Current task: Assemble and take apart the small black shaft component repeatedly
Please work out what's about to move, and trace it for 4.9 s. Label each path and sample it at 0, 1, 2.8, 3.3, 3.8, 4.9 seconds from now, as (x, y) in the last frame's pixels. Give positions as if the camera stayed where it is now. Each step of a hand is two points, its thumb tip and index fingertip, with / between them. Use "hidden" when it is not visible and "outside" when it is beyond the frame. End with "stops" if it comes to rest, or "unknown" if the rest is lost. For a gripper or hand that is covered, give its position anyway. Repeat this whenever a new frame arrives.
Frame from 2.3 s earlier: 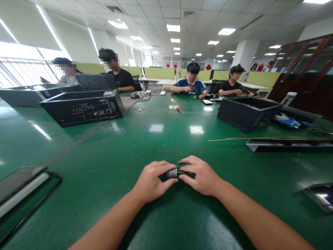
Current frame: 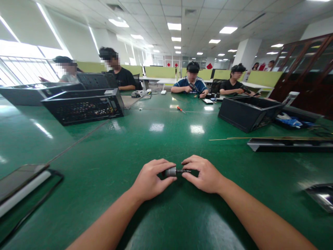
black shaft with silver cylindrical base: (173, 172) (172, 171) (160, 153) (106, 175) (104, 182) (104, 182)
small black coil spring: (187, 171) hidden (205, 163) (204, 164) (198, 185) hidden
left hand: (175, 178)/(177, 168) (174, 177)/(176, 167) (162, 156)/(162, 151) (109, 182)/(109, 172) (195, 204)/(199, 185) (100, 170)/(98, 169)

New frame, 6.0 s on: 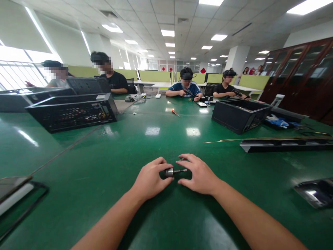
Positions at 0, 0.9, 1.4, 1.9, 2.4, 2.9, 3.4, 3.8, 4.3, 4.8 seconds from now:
right hand: (180, 182)/(176, 164) (178, 178)/(174, 176) (177, 178)/(174, 177) (178, 180)/(173, 177) (178, 180)/(175, 178) (178, 180)/(175, 179) (179, 181)/(176, 180) (179, 180)/(177, 179) stops

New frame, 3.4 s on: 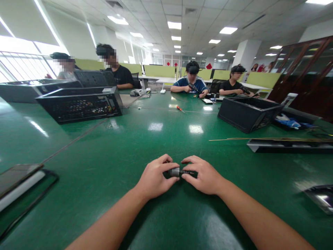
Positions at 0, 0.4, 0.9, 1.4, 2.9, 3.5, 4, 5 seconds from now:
black shaft with silver cylindrical base: (176, 172) (175, 172) (175, 171) (174, 170) (172, 168) (170, 164) (102, 170) (95, 177)
small black coil spring: (189, 173) (190, 172) (191, 172) (192, 171) (194, 168) (197, 168) (205, 162) (184, 168)
left hand: (176, 177)/(180, 169) (176, 177)/(179, 168) (175, 177)/(179, 168) (175, 176)/(179, 167) (174, 174)/(177, 165) (172, 169)/(173, 161) (106, 173)/(104, 166) (186, 171)/(183, 169)
right hand: (184, 176)/(181, 175) (184, 176)/(182, 175) (185, 175)/(182, 174) (186, 175)/(184, 174) (189, 172)/(187, 171) (196, 173)/(194, 171) (201, 170)/(200, 165) (180, 180)/(183, 171)

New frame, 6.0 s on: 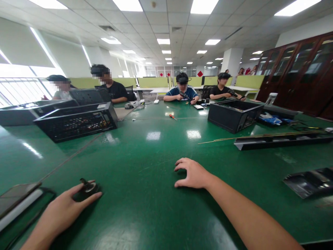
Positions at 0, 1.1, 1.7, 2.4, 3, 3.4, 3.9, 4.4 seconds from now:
black shaft with silver cylindrical base: (89, 187) (166, 176) stops
left hand: (97, 188)/(91, 185) (170, 182)/(173, 175) stops
right hand: (175, 188)/(174, 174) (174, 181)/(170, 177) (174, 181)/(171, 178) (174, 180)/(172, 180) stops

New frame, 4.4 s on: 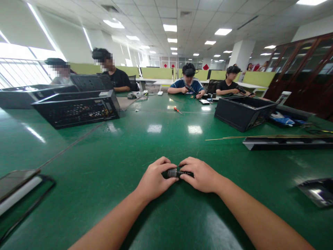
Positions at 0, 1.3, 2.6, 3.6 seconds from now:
small black coil spring: (186, 174) (188, 172) (190, 170) (191, 168)
left hand: (176, 178)/(179, 169) (174, 176)/(176, 167) (173, 174)/(175, 165) (172, 173)/(174, 164)
right hand: (181, 176)/(178, 176) (183, 175)/(180, 174) (184, 173)/(181, 173) (186, 172)/(183, 172)

